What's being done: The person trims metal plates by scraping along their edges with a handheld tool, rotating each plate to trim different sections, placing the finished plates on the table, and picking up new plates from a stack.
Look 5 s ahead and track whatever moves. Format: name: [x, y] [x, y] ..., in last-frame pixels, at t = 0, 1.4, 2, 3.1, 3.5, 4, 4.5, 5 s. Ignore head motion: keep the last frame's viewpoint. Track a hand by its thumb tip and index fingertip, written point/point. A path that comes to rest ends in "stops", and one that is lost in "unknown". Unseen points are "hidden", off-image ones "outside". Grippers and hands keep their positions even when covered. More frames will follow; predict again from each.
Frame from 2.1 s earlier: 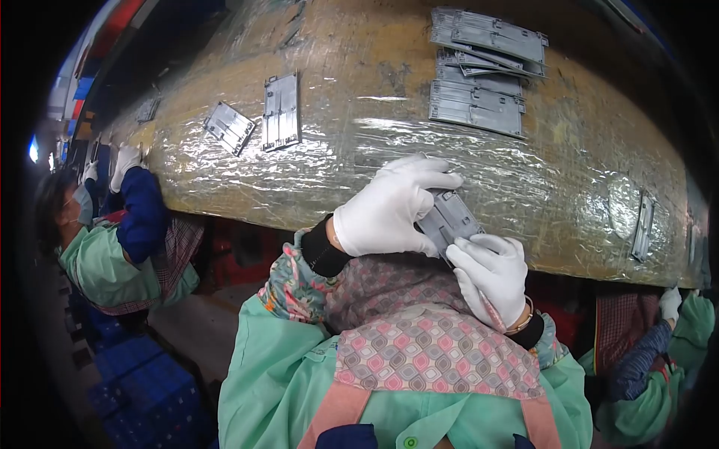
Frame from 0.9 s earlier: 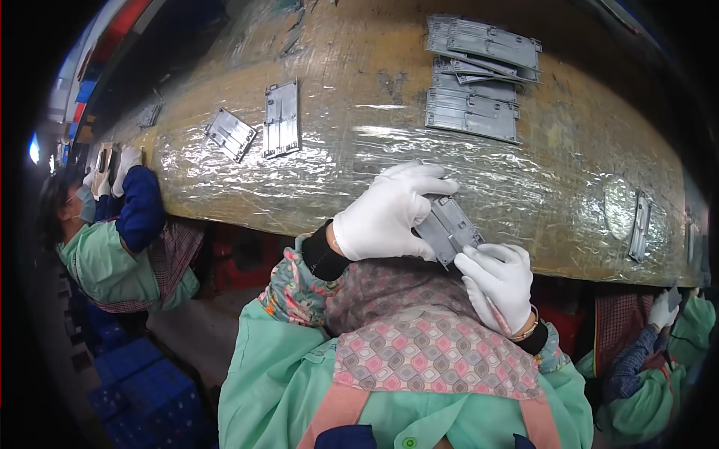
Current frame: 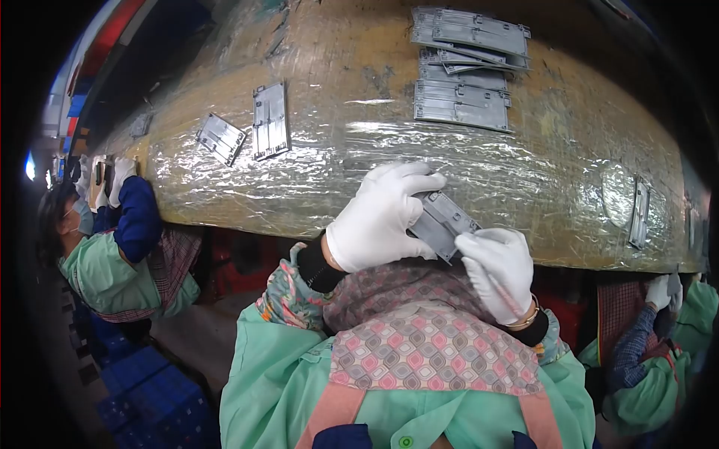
pen-shaped scraping tool with reddish handle: [494, 283] [534, 262] [492, 266] [495, 278] [496, 279] [491, 261] stops
gray rectangular metal plate: [437, 220] [431, 224] [437, 230] [436, 232] [435, 232] [473, 241] stops
left hand: [427, 254]/[415, 223] [435, 259]/[418, 229] [448, 260]/[433, 235] [445, 268]/[428, 239] [444, 268]/[430, 238] [449, 304]/[446, 266] [451, 298]/[469, 252] [453, 298]/[468, 252]
right hand: [460, 259]/[458, 242] [488, 243]/[489, 226] [475, 251]/[470, 231] [474, 258]/[470, 238] [476, 261]/[472, 242] [475, 243]/[470, 221] stops

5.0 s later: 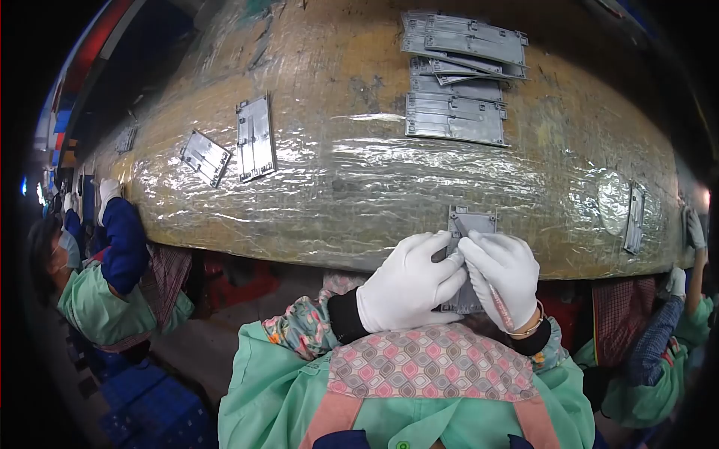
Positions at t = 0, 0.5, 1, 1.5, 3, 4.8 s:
pen-shaped scraping tool with reddish handle: [488, 281] [533, 218] [523, 201] [527, 214] [518, 184] hidden
gray rectangular metal plate: [469, 259] [470, 259] [470, 259] [469, 259] [468, 258] [280, 148]
left hand: [449, 317]/[464, 273] [453, 317]/[461, 271] [453, 318]/[463, 270] [454, 317]/[461, 269] [452, 317]/[460, 269] [255, 218]/[258, 201]
right hand: [467, 262]/[465, 242] [487, 206]/[491, 206] [487, 191]/[490, 198] [488, 199]/[490, 200] [480, 187]/[481, 191] [628, 222]/[641, 206]

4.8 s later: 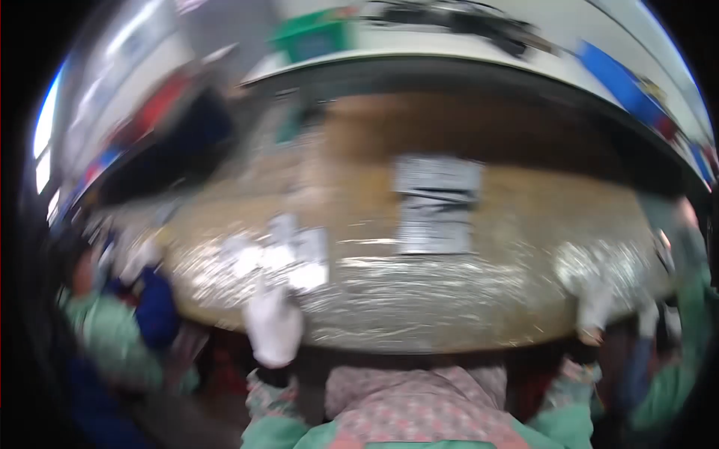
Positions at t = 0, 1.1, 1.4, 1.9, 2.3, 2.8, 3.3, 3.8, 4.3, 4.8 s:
pen-shaped scraping tool with reddish handle: hidden [522, 313] [473, 311] [473, 311] [472, 312] [484, 308] [480, 337] [457, 366] [461, 366] [466, 366]
left hand: [290, 305]/[294, 292] [417, 345]/[409, 318] [422, 347]/[411, 323] [421, 347]/[410, 326] [421, 346]/[412, 330] [418, 349]/[408, 333] [397, 323]/[399, 319] [415, 336]/[404, 324] [417, 343]/[402, 328] [416, 344]/[399, 327]
right hand: [592, 277]/[601, 259] [489, 304]/[492, 296] [437, 310]/[441, 305] [437, 310]/[440, 303] [435, 310]/[439, 304] [447, 308]/[450, 303] [440, 333]/[440, 325] [440, 354]/[430, 338] [445, 354]/[433, 338] [451, 355]/[441, 340]

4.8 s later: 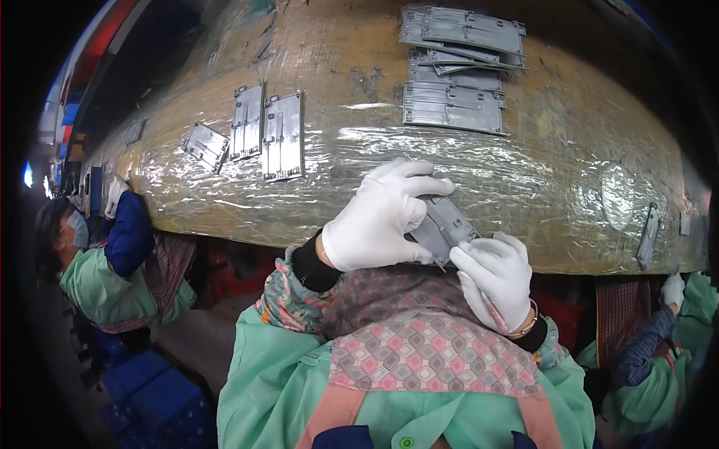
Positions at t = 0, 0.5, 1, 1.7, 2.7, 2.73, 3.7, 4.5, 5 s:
pen-shaped scraping tool with reddish handle: [483, 297] [491, 303] [482, 296] [525, 269] [513, 209] [508, 211] [501, 199] [499, 193] [490, 276]
left hand: [421, 254]/[399, 230] [422, 258]/[401, 230] [426, 257]/[404, 235] [433, 259]/[416, 231] [438, 270]/[424, 235] [439, 270]/[424, 235] [440, 268]/[423, 234] stops
right hand: [466, 276]/[456, 255] [471, 277]/[461, 260] [464, 266]/[456, 249] [477, 242]/[481, 229] [474, 215]/[472, 224] [472, 216]/[471, 225] [476, 189]/[472, 203] [469, 192]/[466, 205] [475, 259]/[472, 237]

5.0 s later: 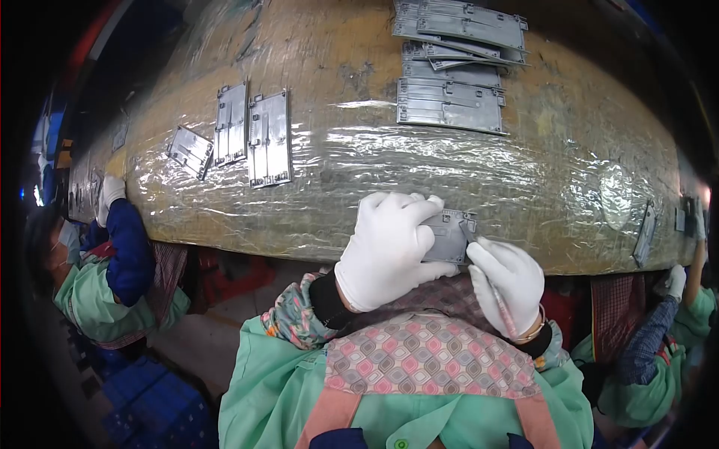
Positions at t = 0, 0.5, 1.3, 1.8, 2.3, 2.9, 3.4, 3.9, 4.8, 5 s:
pen-shaped scraping tool with reddish handle: [490, 283] [485, 280] [493, 285] [491, 286] [490, 287] [497, 274] [494, 272] [493, 272] [522, 250] [527, 212]
gray rectangular metal plate: [434, 235] [435, 234] [434, 236] [433, 237] [433, 238] [459, 251] [458, 249] [461, 247] stops
left hand: [440, 270]/[422, 241] [439, 270]/[421, 246] [437, 274]/[420, 245] [436, 273]/[421, 244] [436, 274]/[422, 245] [442, 315]/[428, 280] [446, 314]/[426, 278] [437, 311]/[445, 269] [449, 301]/[449, 261] [454, 300]/[450, 259]
right hand: [474, 265]/[471, 244] [470, 259]/[467, 239] [476, 263]/[472, 244] [474, 266]/[470, 247] [472, 265]/[470, 245] [475, 253]/[468, 234] [473, 251]/[466, 232] [472, 252]/[466, 231] [478, 222]/[487, 208] [482, 196]/[487, 196]

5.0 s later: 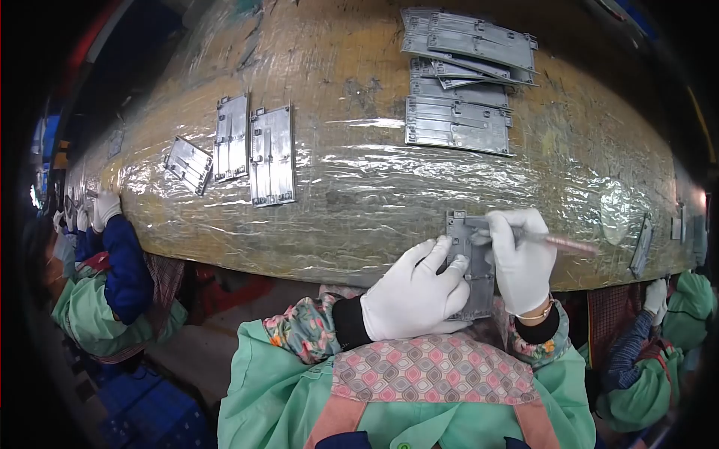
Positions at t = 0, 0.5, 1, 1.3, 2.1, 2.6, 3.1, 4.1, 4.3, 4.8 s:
pen-shaped scraping tool with reddish handle: [532, 236] [527, 209] [531, 222] [528, 213] [525, 206] [525, 206] [529, 213] [559, 235] [564, 243] [579, 285]
gray rectangular metal plate: [470, 266] [471, 265] [470, 265] [471, 265] [471, 265] [471, 264] [470, 266] [410, 244] [328, 187] [264, 148]
left hand: [458, 318]/[455, 280] [458, 315]/[456, 279] [455, 312]/[455, 279] [450, 308]/[455, 280] [452, 312]/[454, 280] [454, 312]/[455, 281] [446, 303]/[455, 282] [390, 288]/[405, 256] [311, 238]/[312, 208] [302, 191]/[289, 155]
right hand: [489, 219]/[494, 219] [486, 200]/[489, 206] [489, 206]/[494, 210] [490, 199]/[491, 204] [483, 199]/[486, 203] [483, 200]/[488, 203] [487, 201]/[491, 205] [532, 214]/[529, 218] [539, 221]/[534, 223] [570, 244]/[566, 218]

